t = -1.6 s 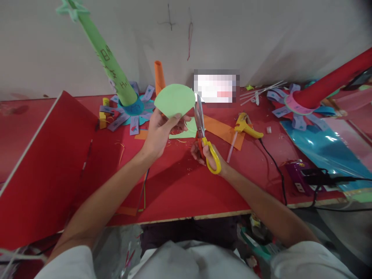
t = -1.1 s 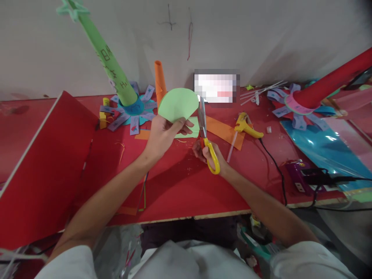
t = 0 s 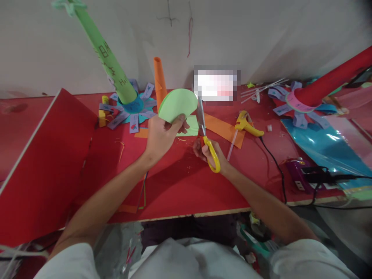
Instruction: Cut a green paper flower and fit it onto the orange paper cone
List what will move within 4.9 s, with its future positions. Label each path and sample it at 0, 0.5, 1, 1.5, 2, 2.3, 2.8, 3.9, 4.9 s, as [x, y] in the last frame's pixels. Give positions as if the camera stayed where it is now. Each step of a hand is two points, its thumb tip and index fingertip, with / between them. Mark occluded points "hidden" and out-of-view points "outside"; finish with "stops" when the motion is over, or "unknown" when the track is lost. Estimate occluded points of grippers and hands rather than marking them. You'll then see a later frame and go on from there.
green paper flower cutout: [177, 105] [178, 106] [176, 103] [178, 104] [178, 105] [177, 103] [176, 101] [169, 90] [177, 96]
left hand: [185, 114]/[186, 126] [187, 115]/[186, 128] [187, 112]/[185, 127] [188, 114]/[187, 128] [190, 115]/[187, 129] [187, 113]/[184, 128] [185, 111]/[180, 127] [174, 100]/[167, 112] [177, 106]/[168, 116]
right hand: [204, 145]/[197, 150] [203, 145]/[200, 150] [202, 148]/[195, 148] [204, 147]/[194, 148] [204, 147]/[198, 149] [203, 147]/[198, 148] [201, 146]/[202, 149] [196, 148]/[200, 153] [197, 145]/[199, 151]

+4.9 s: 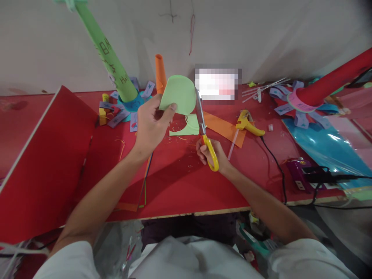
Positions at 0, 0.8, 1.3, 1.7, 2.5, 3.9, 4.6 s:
green paper flower cutout: [178, 95] [174, 94] [176, 102] [178, 104] [172, 101] stops
left hand: [179, 104]/[169, 114] [186, 108]/[177, 105] [193, 113]/[188, 119] [195, 115]/[188, 122] [185, 109]/[181, 122] [187, 112]/[184, 122] [188, 111]/[184, 125]
right hand: [198, 144]/[200, 150] [205, 148]/[192, 151] [203, 146]/[195, 150] [202, 145]/[197, 151] [204, 150]/[190, 153] [202, 147]/[192, 151] [202, 146]/[192, 152]

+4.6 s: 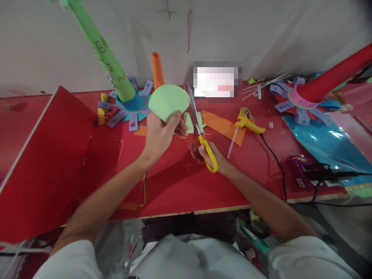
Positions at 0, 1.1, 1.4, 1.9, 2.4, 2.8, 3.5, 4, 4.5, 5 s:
green paper flower cutout: [169, 102] [174, 106] [170, 98] [167, 97] [168, 99] [168, 99] [172, 107] [172, 107] [168, 104] [172, 128]
left hand: [185, 110]/[182, 124] [188, 112]/[185, 128] [184, 109]/[176, 125] [183, 108]/[180, 121] [186, 107]/[182, 118] [185, 108]/[182, 119] [190, 112]/[187, 125] [188, 113]/[184, 129] [182, 114]/[176, 130] [176, 133]/[175, 137]

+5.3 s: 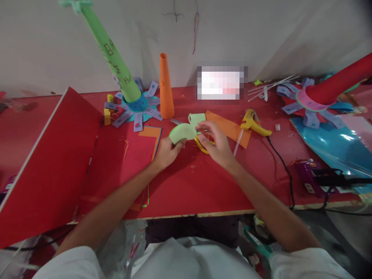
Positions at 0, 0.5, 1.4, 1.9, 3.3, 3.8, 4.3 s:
green paper flower cutout: [183, 132] [187, 138] [195, 138] [187, 128] [184, 130] [185, 135] [187, 132]
left hand: [186, 139]/[183, 147] [182, 135]/[179, 131] [191, 145]/[183, 145] [182, 134]/[175, 138] [178, 132]/[176, 139] [181, 133]/[179, 136] [182, 135]/[177, 141]
right hand: [198, 134]/[196, 127] [196, 133]/[195, 132] [204, 125]/[202, 128] [190, 140]/[190, 136] [197, 133]/[197, 124] [192, 136]/[195, 129] [200, 132]/[195, 132]

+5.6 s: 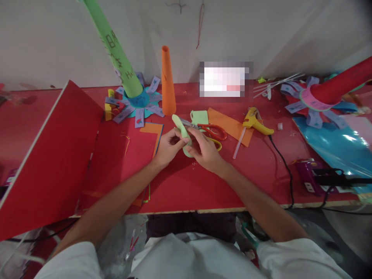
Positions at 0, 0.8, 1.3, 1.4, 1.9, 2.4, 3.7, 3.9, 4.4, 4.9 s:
green paper flower cutout: [184, 134] [186, 132] [193, 129] [193, 129] [192, 129] [188, 129] [190, 132] [191, 131] [188, 129] [191, 133]
left hand: [191, 140]/[181, 142] [189, 138]/[184, 143] [181, 132]/[174, 141] [179, 131]/[171, 140] [175, 126]/[170, 133] [180, 130]/[177, 125] [184, 134]/[179, 125] [184, 133]/[178, 124] [181, 132]/[177, 123] [183, 135]/[181, 128]
right hand: [184, 147]/[182, 128] [185, 144]/[184, 126] [202, 130]/[201, 117] [205, 128]/[205, 114] [206, 124]/[209, 130] [204, 126]/[205, 128] [194, 138]/[194, 131] [195, 138]/[195, 130] [200, 132]/[200, 125] [195, 134]/[193, 131]

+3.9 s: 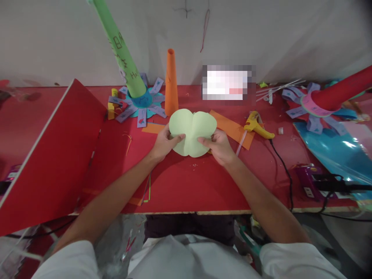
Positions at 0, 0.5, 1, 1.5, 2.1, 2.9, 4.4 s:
left hand: [185, 134]/[180, 125] [183, 133]/[179, 124] [185, 136]/[182, 129] [180, 130]/[176, 124] [179, 128]/[173, 127] [178, 128]/[172, 134] [183, 133]/[183, 131]
right hand: [197, 140]/[197, 132] [202, 133]/[202, 127] [197, 136]/[195, 133] [203, 130]/[203, 131] [206, 126]/[212, 138] [210, 124]/[215, 135] [209, 129]/[206, 128]

